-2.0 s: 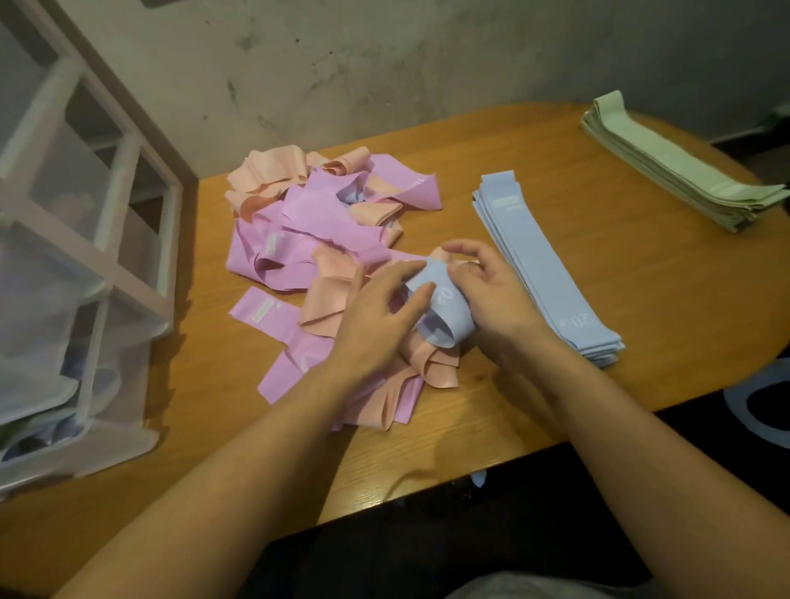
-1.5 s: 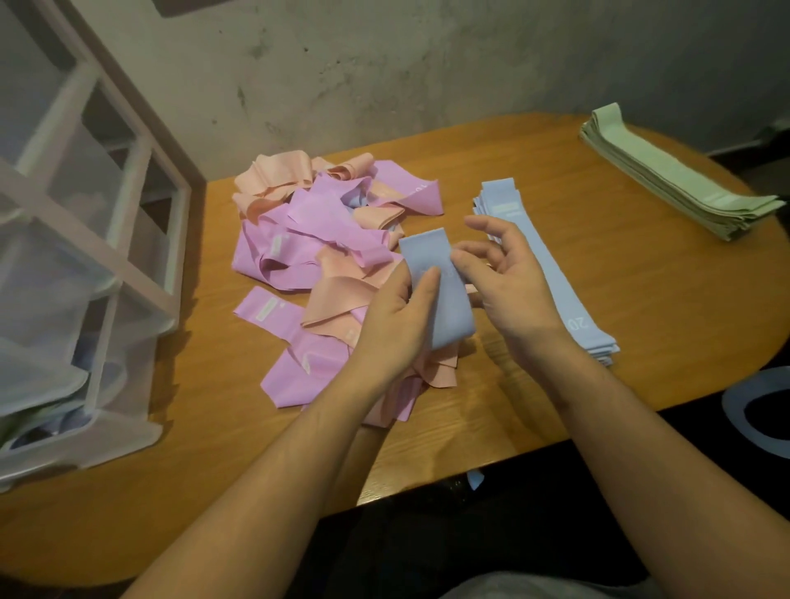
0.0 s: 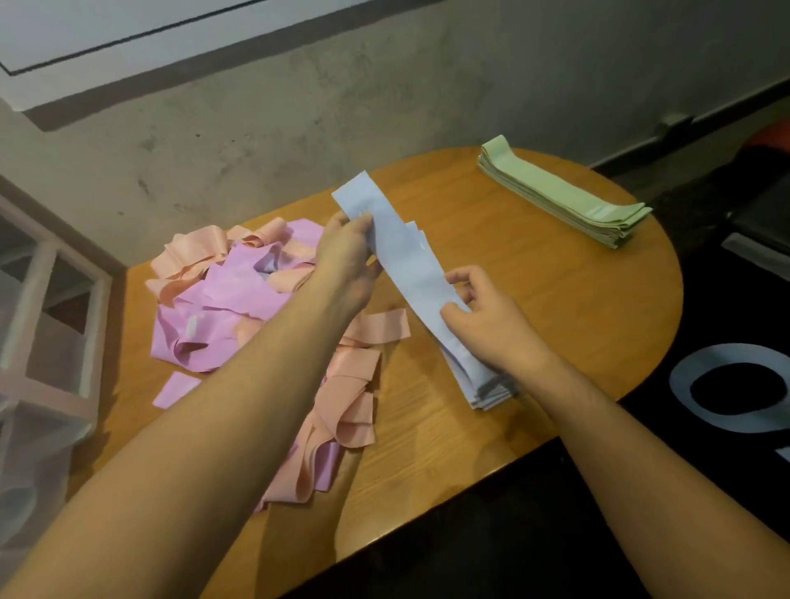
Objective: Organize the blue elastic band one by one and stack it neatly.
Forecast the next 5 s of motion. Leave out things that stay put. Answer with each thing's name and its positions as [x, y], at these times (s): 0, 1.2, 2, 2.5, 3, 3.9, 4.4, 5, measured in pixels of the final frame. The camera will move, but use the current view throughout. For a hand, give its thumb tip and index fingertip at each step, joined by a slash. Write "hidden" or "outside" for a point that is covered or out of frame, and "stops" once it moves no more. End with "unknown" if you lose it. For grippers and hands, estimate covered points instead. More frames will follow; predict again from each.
blue elastic band: [413, 272] [446, 308] [418, 292] stops
blue elastic band: [268, 262] [268, 262] [268, 262] [268, 262] [260, 273] [253, 328] [298, 324] [301, 352]
left hand: [371, 220]/[371, 207] [393, 236]/[382, 222] [253, 305]/[244, 292] [229, 338]/[235, 325] [235, 337]/[230, 320] [243, 340]/[241, 318] [239, 359]/[233, 355] [244, 353]/[240, 324]
right hand: [444, 303]/[441, 277] [461, 324]/[460, 299] [343, 317]/[336, 310] [281, 285]/[258, 284] [259, 283]/[257, 268] [269, 331]/[279, 325] [316, 284]/[299, 275] [304, 347]/[309, 342]

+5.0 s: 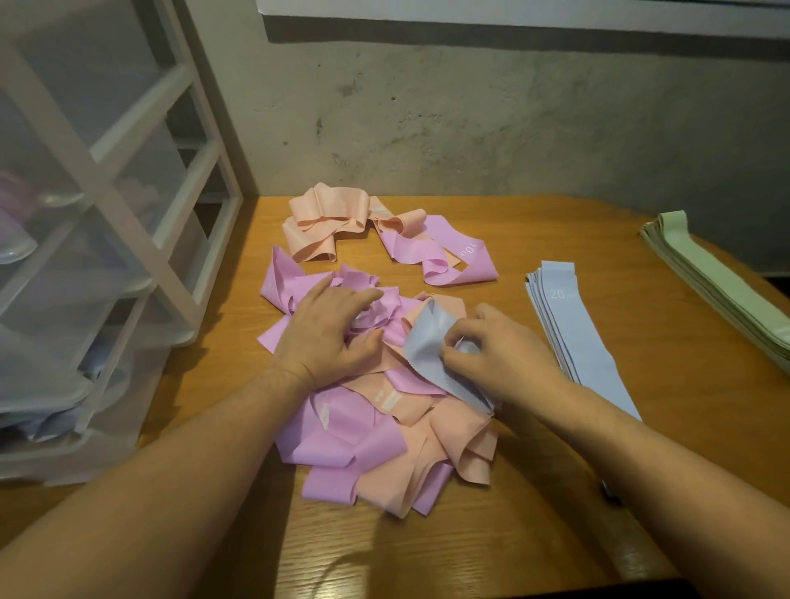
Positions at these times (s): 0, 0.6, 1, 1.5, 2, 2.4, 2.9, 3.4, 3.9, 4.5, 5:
blue elastic band: [434, 352] [486, 376] [528, 384] [540, 369] [543, 384] [511, 403] [535, 381] [550, 371] [568, 312] [602, 325] [599, 365]
left hand: [376, 329]/[375, 297] [376, 331]/[370, 300] [404, 299]/[409, 288] [502, 330]/[500, 313] [467, 304]/[466, 289] [479, 285]/[477, 268] [495, 277]/[496, 279] [552, 301]/[559, 296] [560, 229]/[564, 235] [566, 241]/[562, 230] [586, 255]/[577, 253]
right hand: [440, 348]/[444, 345] [483, 291]/[488, 301] [518, 276]/[517, 283] [556, 284]/[549, 288] [549, 325]/[533, 328] [512, 317]/[503, 299] [551, 286]/[527, 295] [590, 272]/[550, 281] [577, 333]/[556, 335] [638, 364]/[637, 340] [626, 392]/[628, 370]

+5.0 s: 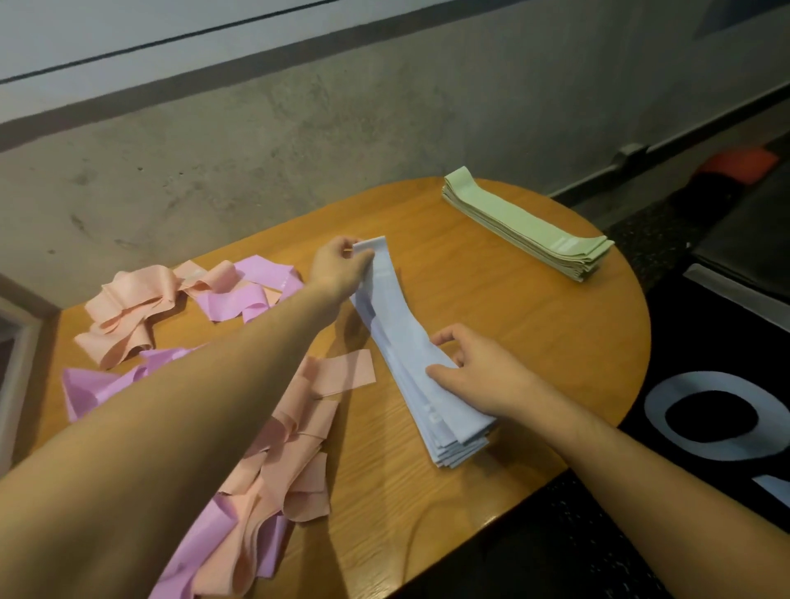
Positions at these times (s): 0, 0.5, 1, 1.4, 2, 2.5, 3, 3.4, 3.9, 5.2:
blue elastic band: [410, 346] [406, 350] [402, 352] [389, 351] [369, 339] [436, 378] [442, 372] [444, 384] [444, 389] [447, 349]
stack of blue elastic bands: [407, 368] [407, 368] [405, 359] [390, 358] [378, 334] [439, 359] [443, 360] [441, 366] [440, 366] [448, 339]
left hand: [369, 249]/[366, 249] [365, 269]/[353, 259] [370, 287]/[365, 267] [339, 293]/[346, 268] [289, 317]/[290, 296] [346, 386]/[370, 341] [352, 396]/[357, 346] [353, 408]/[358, 357] [352, 400]/[356, 336] [344, 339]/[323, 302]
right hand: [427, 365]/[430, 341] [428, 377]/[439, 352] [417, 395]/[434, 377] [416, 395]/[421, 357] [450, 368]/[459, 348] [503, 359]/[494, 323] [529, 372]/[516, 336] [538, 366]/[507, 326] [535, 359]/[508, 323] [548, 340]/[550, 323]

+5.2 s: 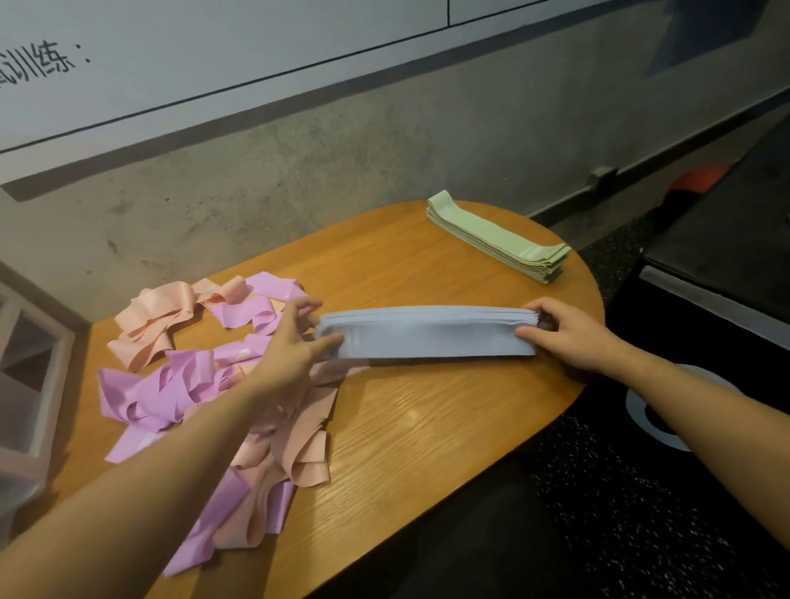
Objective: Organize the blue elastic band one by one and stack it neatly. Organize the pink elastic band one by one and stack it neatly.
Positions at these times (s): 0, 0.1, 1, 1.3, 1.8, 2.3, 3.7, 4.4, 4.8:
blue elastic band: [428, 341] [428, 325] [463, 261] stops
stack of blue elastic bands: [428, 332] [428, 322] [462, 266] stops
pink elastic band: hidden hidden hidden [274, 406] [274, 406] [301, 377] [356, 367] [321, 369] [333, 358]
left hand: [340, 334]/[322, 303] [342, 310]/[323, 283] [416, 219]/[408, 215] [410, 214]/[396, 210] [352, 264]/[356, 261] [270, 379]/[269, 355] [292, 368]/[296, 374] [301, 348]/[299, 329] [332, 339]/[320, 318]
right hand: [514, 330]/[515, 317] [513, 328]/[514, 316] [513, 281]/[540, 281] [519, 274]/[546, 286] [441, 293]/[459, 311] [296, 377]/[298, 369] [337, 342]/[335, 329] [319, 354]/[321, 338] [340, 334]/[340, 328]

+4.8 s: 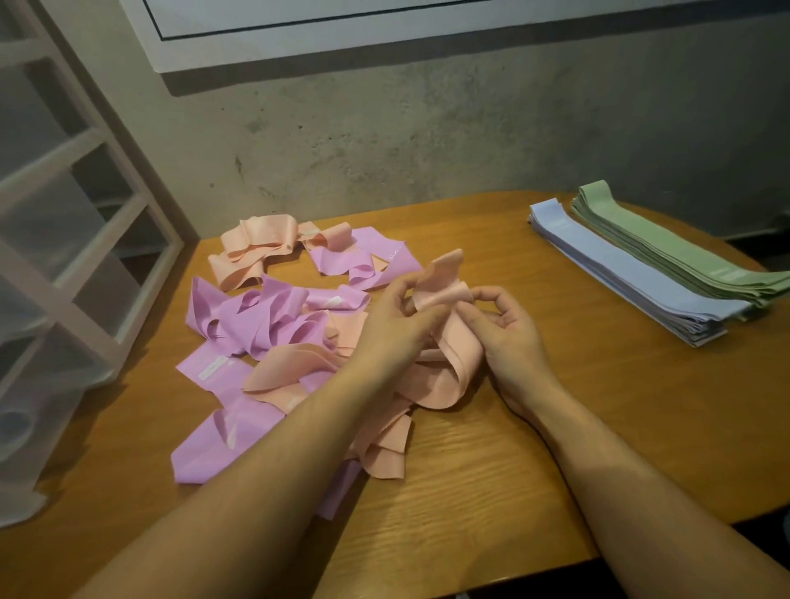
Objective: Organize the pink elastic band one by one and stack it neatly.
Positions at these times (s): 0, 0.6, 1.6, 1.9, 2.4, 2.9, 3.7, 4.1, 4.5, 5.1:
pink elastic band: [452, 327] [461, 294] [528, 378] stops
pink elastic band: [436, 344] [436, 344] [436, 344] [436, 344] [415, 343] [440, 281] [453, 277] [429, 288] [431, 289] [438, 271]
left hand: [448, 307]/[438, 279] [433, 254]/[420, 212] [458, 271]/[451, 251] [452, 292]/[462, 286] [410, 331]/[407, 312] [392, 321]/[401, 311] [371, 268]/[378, 262] [383, 249]/[391, 245] [403, 243]/[374, 200] [414, 198]/[410, 190]
right hand: [457, 305]/[459, 298] [481, 301]/[468, 300] [510, 309]/[511, 305] [471, 313]/[459, 311] [409, 343]/[412, 333] [463, 272]/[446, 279] [480, 260]/[482, 271] [460, 285]/[466, 274] [457, 306]/[452, 257] [456, 282]/[446, 279]

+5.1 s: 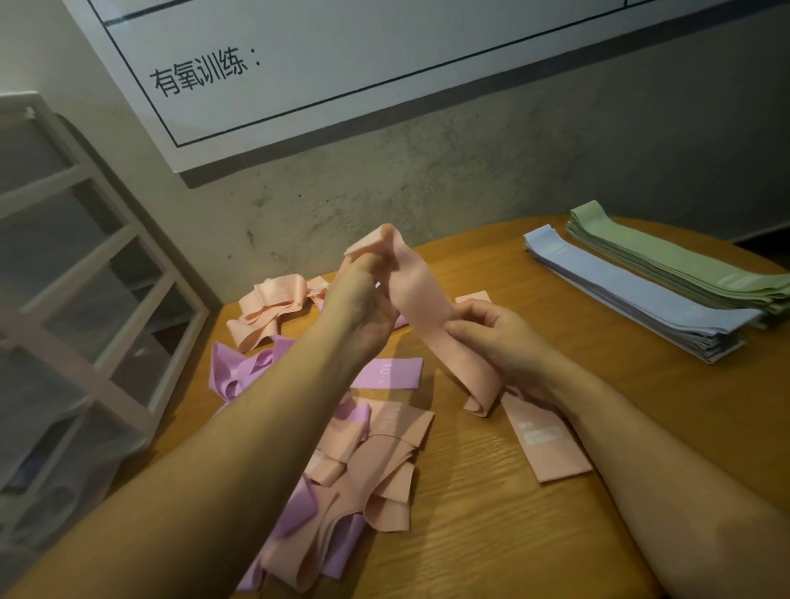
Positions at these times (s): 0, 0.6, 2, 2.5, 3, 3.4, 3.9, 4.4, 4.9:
pink elastic band: [427, 315] [465, 324] [513, 385] [521, 388] [503, 370] stops
pink elastic band: hidden hidden hidden hidden hidden hidden [321, 459] [310, 458] [357, 413]
left hand: [393, 252]/[391, 244] [412, 240]/[424, 228] [458, 293]/[457, 278] [484, 313]/[479, 304] [436, 350]/[449, 343] [363, 413]/[366, 392] [293, 411]/[306, 396] [243, 403]/[271, 399] [341, 446]/[333, 408]
right hand: [444, 324]/[435, 323] [485, 370]/[484, 340] [538, 388]/[529, 371] [539, 375]/[519, 339] [536, 372]/[520, 358] [419, 405]/[406, 403] [339, 424]/[323, 427] [320, 456]/[306, 451] [375, 382]/[367, 393]

